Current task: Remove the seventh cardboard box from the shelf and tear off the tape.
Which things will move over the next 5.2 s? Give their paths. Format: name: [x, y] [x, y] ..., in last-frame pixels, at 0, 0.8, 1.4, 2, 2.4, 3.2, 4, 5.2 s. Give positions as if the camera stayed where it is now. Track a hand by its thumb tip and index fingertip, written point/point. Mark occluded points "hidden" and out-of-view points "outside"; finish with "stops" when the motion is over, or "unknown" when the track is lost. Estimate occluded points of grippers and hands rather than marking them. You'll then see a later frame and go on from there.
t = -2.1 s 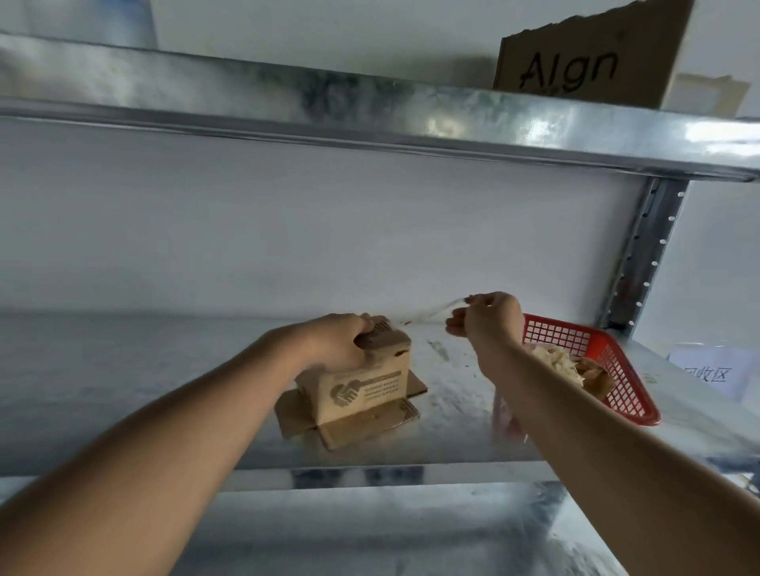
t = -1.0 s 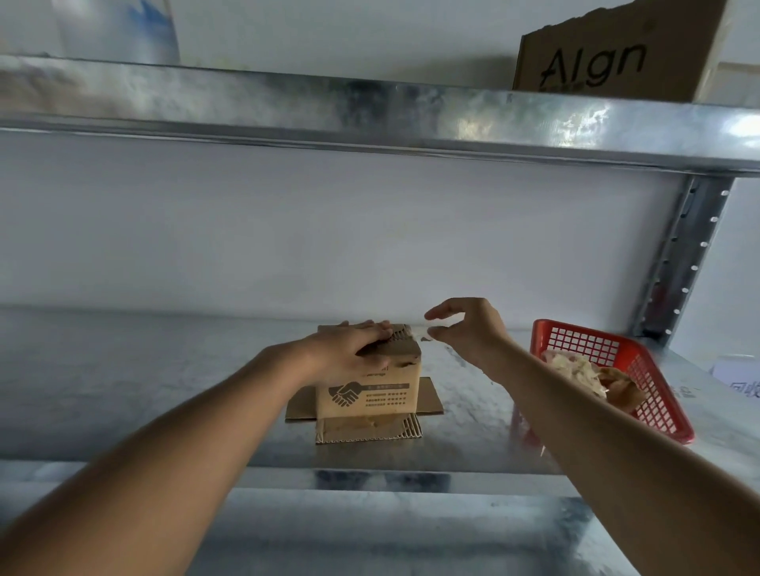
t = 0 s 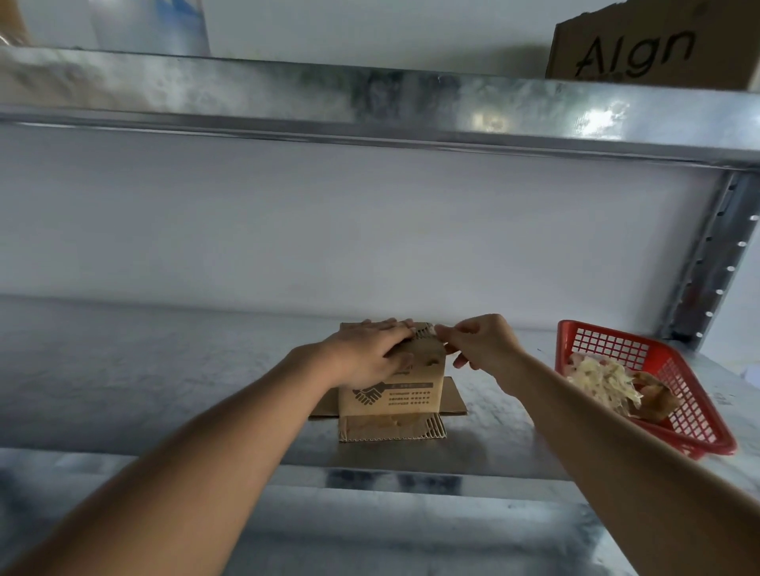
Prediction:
small cardboard box with handshake logo: [391, 380] [394, 382] [395, 381] [392, 377] [390, 372] [475, 389] [496, 393] [429, 356]
strip of clear packing tape: [436, 331] [448, 346] [455, 342] [444, 362] [446, 390] [573, 367] [590, 373] hidden
left hand: [414, 354]/[416, 328] [416, 357]/[420, 327] [412, 356]/[419, 328] [445, 354]/[418, 345] [426, 347]/[418, 325] [533, 379]/[500, 351] [554, 384]/[522, 347] [396, 299]/[391, 298]
right hand: [438, 324]/[442, 345] [456, 348]/[460, 356] [473, 355]/[463, 344] [453, 368]/[448, 369] [450, 393]/[450, 390] [605, 360]/[583, 349] [608, 363]/[611, 352] [459, 362]/[471, 330]

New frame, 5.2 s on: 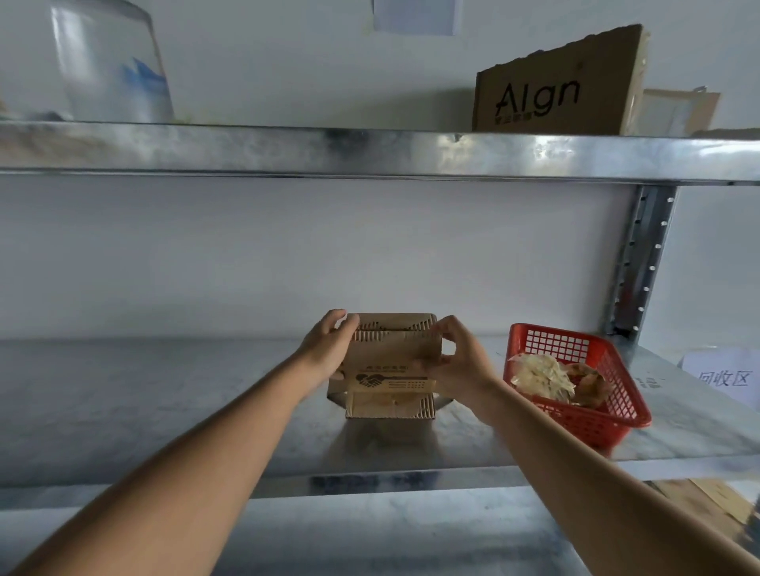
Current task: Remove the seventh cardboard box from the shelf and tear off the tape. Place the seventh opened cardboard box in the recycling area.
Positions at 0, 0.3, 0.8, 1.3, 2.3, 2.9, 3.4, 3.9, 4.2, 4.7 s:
small cardboard box with handshake logo: [389, 365] [393, 361] [387, 346] [383, 336] [362, 358] [461, 480] outside outside outside outside
left hand: [356, 315]/[353, 314] [374, 353]/[366, 320] [372, 331]/[363, 331] [341, 314]/[360, 321] [338, 318]/[314, 297] [432, 429]/[431, 378] outside/[718, 570] outside outside outside
right hand: [415, 368]/[424, 338] [429, 330]/[420, 334] [412, 356]/[413, 301] [409, 340]/[434, 281] [388, 351]/[419, 310] [505, 471]/[566, 416] outside outside outside outside

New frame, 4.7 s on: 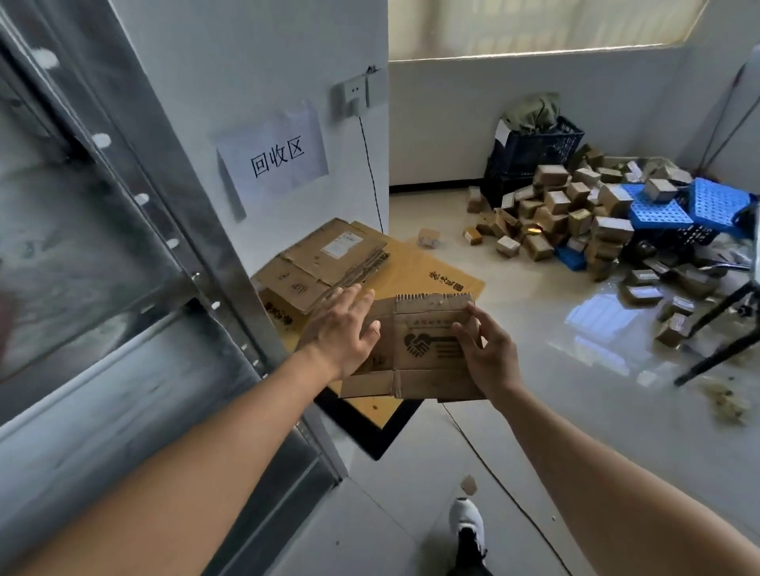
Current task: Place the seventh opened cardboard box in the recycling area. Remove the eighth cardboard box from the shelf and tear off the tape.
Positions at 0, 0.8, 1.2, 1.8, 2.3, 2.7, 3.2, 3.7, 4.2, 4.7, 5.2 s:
small cardboard box with handshake logo: [413, 347] [370, 287] [345, 285] [323, 290] [323, 296] [324, 299] [327, 297] [322, 278] [299, 285] stops
left hand: [377, 321]/[370, 288] [346, 244]/[328, 234] [326, 243]/[309, 236] [321, 261]/[303, 254] [320, 266]/[310, 252] [321, 272]/[313, 256] [327, 270]/[314, 255] [322, 250]/[313, 243] [335, 195]/[311, 184] [391, 162]/[351, 143] [316, 251]/[232, 229]
right hand: [456, 323]/[467, 301] [391, 233]/[398, 217] [357, 228]/[361, 212] [330, 234]/[327, 216] [338, 253]/[322, 249] [340, 256]/[322, 256] [338, 265]/[322, 258] [331, 237]/[324, 233] [347, 180]/[329, 173] [411, 139]/[368, 132] [355, 196]/[278, 178]

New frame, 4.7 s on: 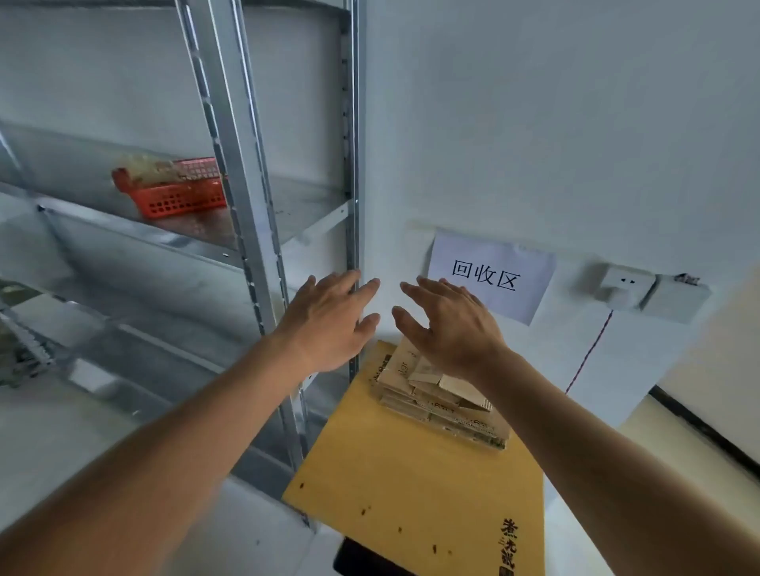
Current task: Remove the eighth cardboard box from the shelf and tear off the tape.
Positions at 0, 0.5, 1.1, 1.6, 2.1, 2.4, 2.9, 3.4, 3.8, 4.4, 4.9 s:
left hand: [379, 311]/[377, 273] [146, 258]/[152, 224] outside outside outside outside outside outside outside outside outside
right hand: [395, 307]/[403, 278] [145, 244]/[161, 216] outside outside outside outside outside outside outside outside outside

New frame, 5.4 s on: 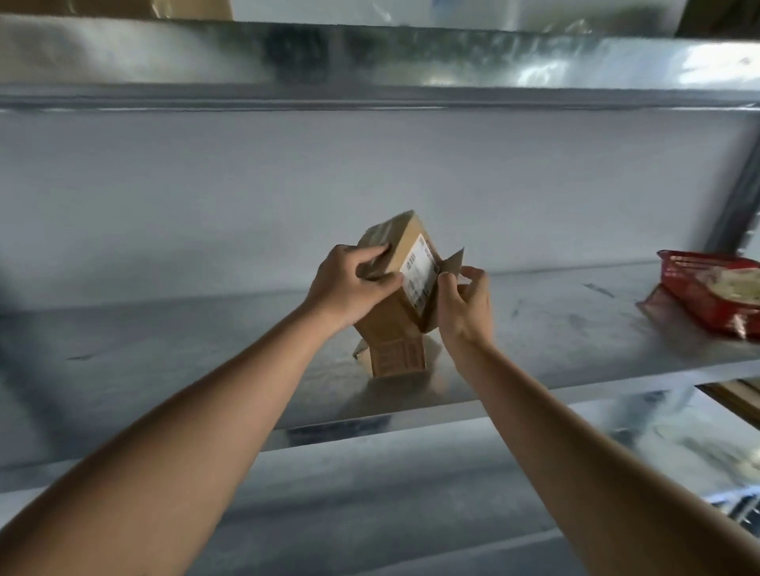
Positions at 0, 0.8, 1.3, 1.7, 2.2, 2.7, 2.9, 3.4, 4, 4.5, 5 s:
small cardboard box with shipping label: [399, 289] [447, 322] [451, 315] stops
strip of clear packing tape: hidden [466, 282] [480, 287] [486, 295] [487, 290] [490, 292] [490, 290] [503, 281] [500, 285] [508, 282] [489, 288]
left hand: [402, 273]/[386, 243] [425, 300]/[452, 288] [470, 266]/[464, 262] [468, 280]/[473, 270] [468, 276]/[473, 271] [474, 277]/[474, 273] [476, 277]/[475, 273] [477, 275]/[475, 286] [480, 274]/[480, 275] [483, 274]/[477, 268] [473, 273]/[477, 266]
right hand: [447, 273]/[452, 272] [494, 269]/[484, 257] [505, 269]/[490, 268] [502, 286]/[490, 279] [504, 301]/[494, 280] [517, 290]/[514, 295] [519, 279]/[517, 287] [515, 277]/[523, 275] [512, 285]/[507, 282] [521, 284]/[516, 273] [480, 303]/[482, 292]

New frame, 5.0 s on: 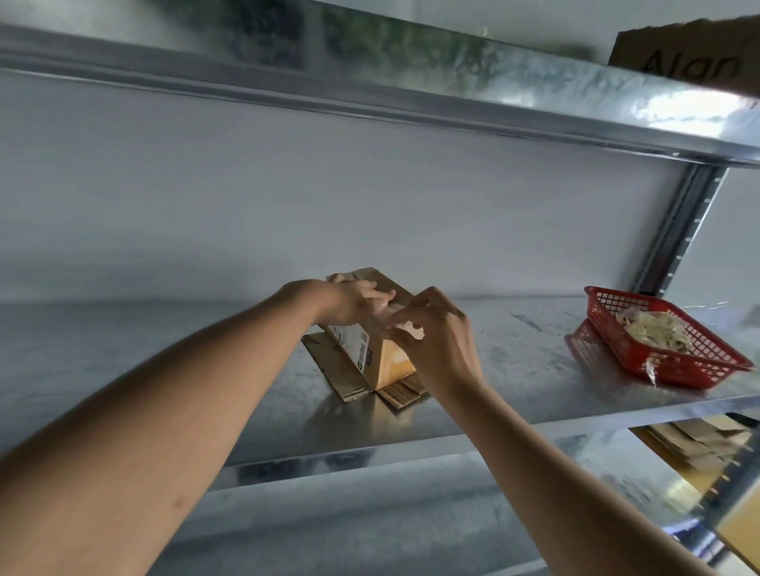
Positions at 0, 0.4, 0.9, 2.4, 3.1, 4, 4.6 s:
small cardboard box with shipping label: [370, 338] [370, 337] [427, 352] [561, 338] [568, 339] [526, 333] [509, 345]
strip of clear packing tape: [394, 316] [373, 318] [457, 302] [643, 323] [652, 329] hidden hidden
left hand: [385, 297]/[393, 289] [381, 293]/[391, 289] [422, 303]/[432, 293] [562, 297]/[574, 297] [569, 296]/[586, 301] [512, 294]/[514, 293] [504, 308]/[493, 304]
right hand: [384, 332]/[386, 320] [382, 325]/[377, 327] [449, 307]/[465, 298] [665, 307]/[652, 293] [654, 302]/[647, 289] [567, 315]/[555, 303] [533, 308]/[519, 294]

